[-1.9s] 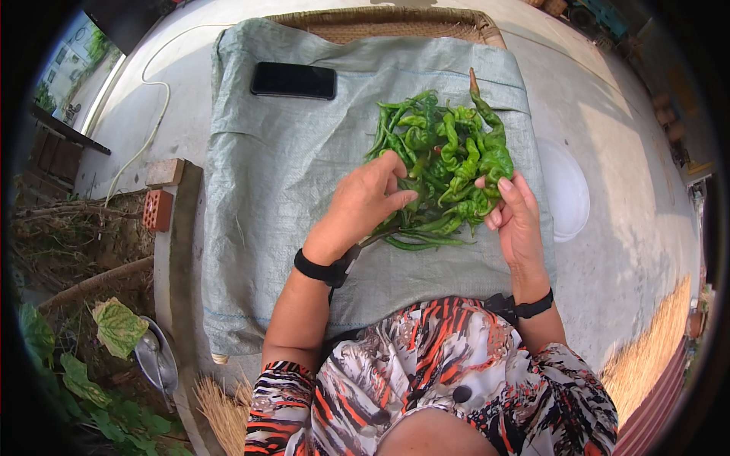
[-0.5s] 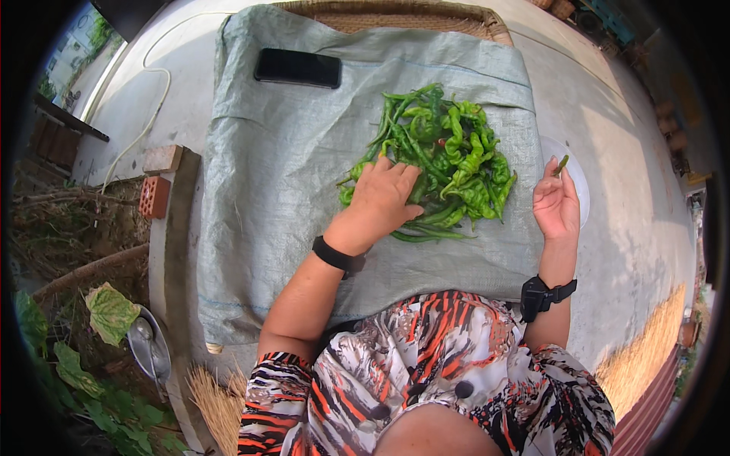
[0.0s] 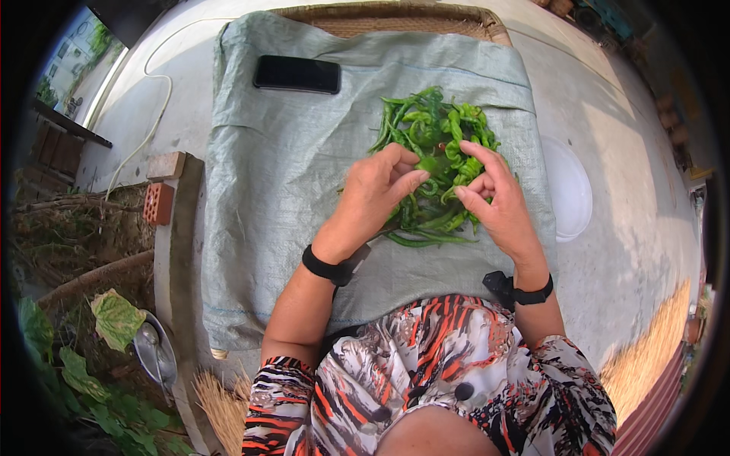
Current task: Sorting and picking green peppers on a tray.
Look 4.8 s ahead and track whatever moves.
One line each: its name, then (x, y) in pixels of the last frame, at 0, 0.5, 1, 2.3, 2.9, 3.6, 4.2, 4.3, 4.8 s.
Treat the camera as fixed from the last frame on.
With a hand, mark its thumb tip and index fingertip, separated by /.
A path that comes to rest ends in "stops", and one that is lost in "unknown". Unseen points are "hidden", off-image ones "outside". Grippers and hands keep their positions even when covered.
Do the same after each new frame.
stubby green pepper: (430, 166) (496, 158) hidden hidden hidden hidden hidden hidden hidden
wrinkled green pepper: hidden hidden hidden (467, 168) (462, 175) (432, 165) (558, 151) hidden hidden
plump light green pepper: hidden hidden hidden hidden hidden hidden (467, 169) (467, 169) (464, 187)
left hand: (419, 174)/(414, 163) (409, 161)/(412, 158) (395, 164)/(391, 153) (406, 178)/(400, 168) (421, 191)/(414, 179) (412, 162)/(418, 150) (416, 179)/(418, 166) (409, 186)/(414, 172) (417, 200)/(420, 187)
right hand: (467, 188)/(465, 153) (500, 181)/(506, 160) (457, 160)/(461, 116) (583, 140)/(581, 119) (480, 175)/(469, 156) (453, 182)/(445, 158) (559, 168)/(565, 151) (521, 173)/(523, 155) (480, 191)/(471, 174)

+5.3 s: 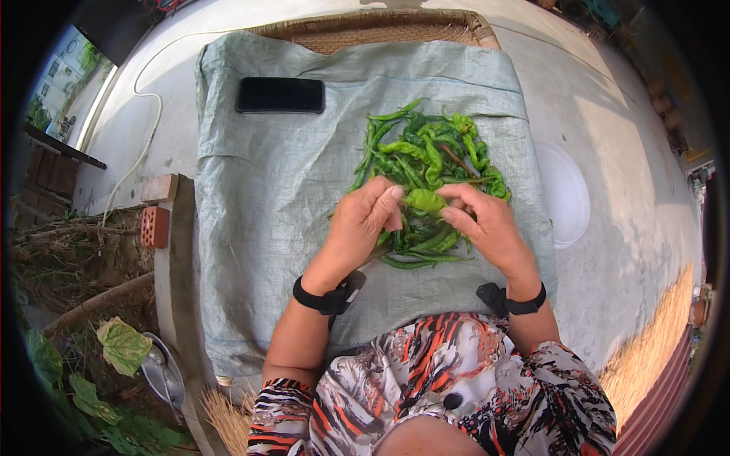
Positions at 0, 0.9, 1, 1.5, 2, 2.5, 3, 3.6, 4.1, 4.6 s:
long curly green pepper: (433, 161) (431, 156) (434, 156) (436, 176) (495, 170) hidden hidden hidden hidden hidden
thick light green pepper: (464, 216) (464, 216) (464, 216) (464, 216) (464, 216) (474, 222) (436, 225) (424, 215) (575, 176) hidden
left hand: (403, 195)/(400, 205) (399, 201)/(399, 188) (402, 203)/(401, 187) (423, 219)/(405, 214) (407, 217)/(396, 213) (399, 217)/(396, 209) (425, 223)/(422, 210) (390, 184)/(394, 182) (401, 201)/(402, 191) (426, 230)/(423, 215)
right hand: (448, 210)/(447, 193) (435, 173)/(445, 147) (437, 170)/(444, 147) (456, 175)/(446, 143) (512, 178)/(507, 162) (482, 225)/(485, 197) (434, 237)/(440, 209) (432, 239)/(433, 199) (565, 187)/(576, 164) (463, 221)/(460, 200)

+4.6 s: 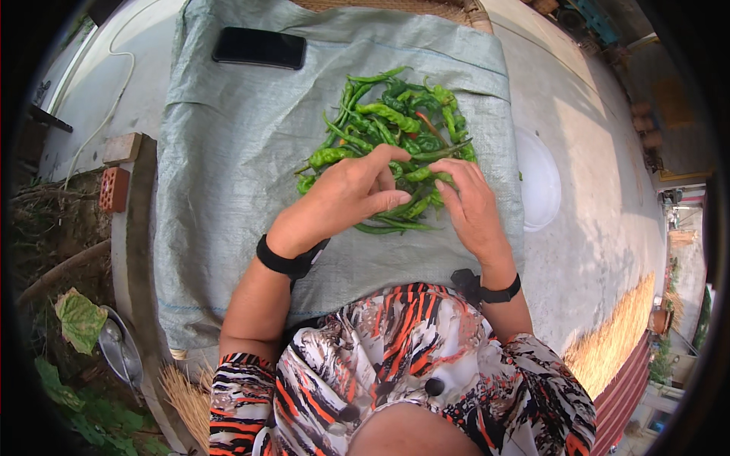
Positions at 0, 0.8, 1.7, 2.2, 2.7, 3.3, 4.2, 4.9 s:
tapered green pepper: (422, 174) (528, 162) hidden hidden hidden hidden hidden hidden
broad wrinkled green pepper: hidden hidden (429, 186) (466, 163) (530, 177) stops
long light green pepper: hidden hidden hidden hidden hidden (424, 164) (555, 137) hidden
twisted light green pepper: hidden (442, 184) (442, 184) (442, 184) (442, 184) (442, 184) (442, 184) (459, 180)
left hand: (402, 193)/(400, 177) (383, 155)/(385, 160) (402, 184)/(389, 177) (392, 163)/(389, 177) (391, 174)/(388, 178) (391, 189)/(402, 153) (374, 171)/(373, 157) (377, 184)/(379, 170)
right hand: (439, 189)/(439, 167) (522, 169)/(533, 151) (442, 204)/(442, 159) (485, 186)/(480, 148) (455, 143)/(463, 122) (507, 140)/(483, 138) (552, 149)/(563, 139) (469, 185)/(469, 168)

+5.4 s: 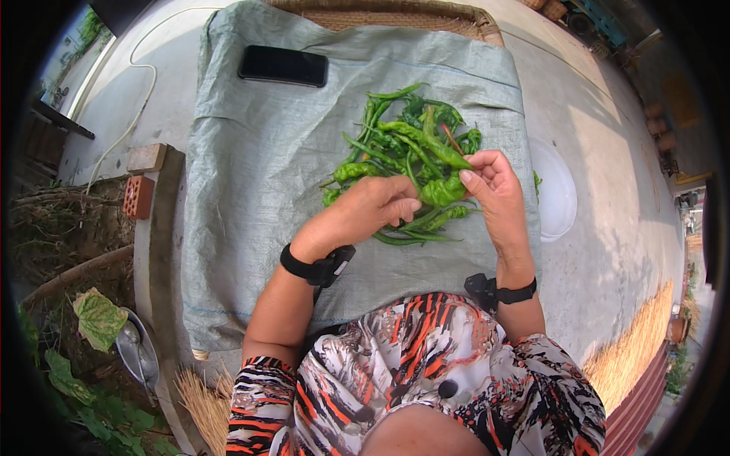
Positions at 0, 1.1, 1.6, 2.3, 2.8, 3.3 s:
thin green pepper: hidden hidden hidden (403, 195) (543, 141) hidden
left hand: (419, 204)/(412, 206) (386, 172)/(387, 160) (386, 175)/(384, 159) (386, 160)/(384, 167) (380, 182)/(375, 170) (397, 201)/(404, 181)
right hand: (464, 170)/(468, 160) (429, 192)/(427, 175) (417, 184)/(422, 173) (426, 214)/(423, 202) (542, 165)/(548, 154) (430, 154)/(429, 130)

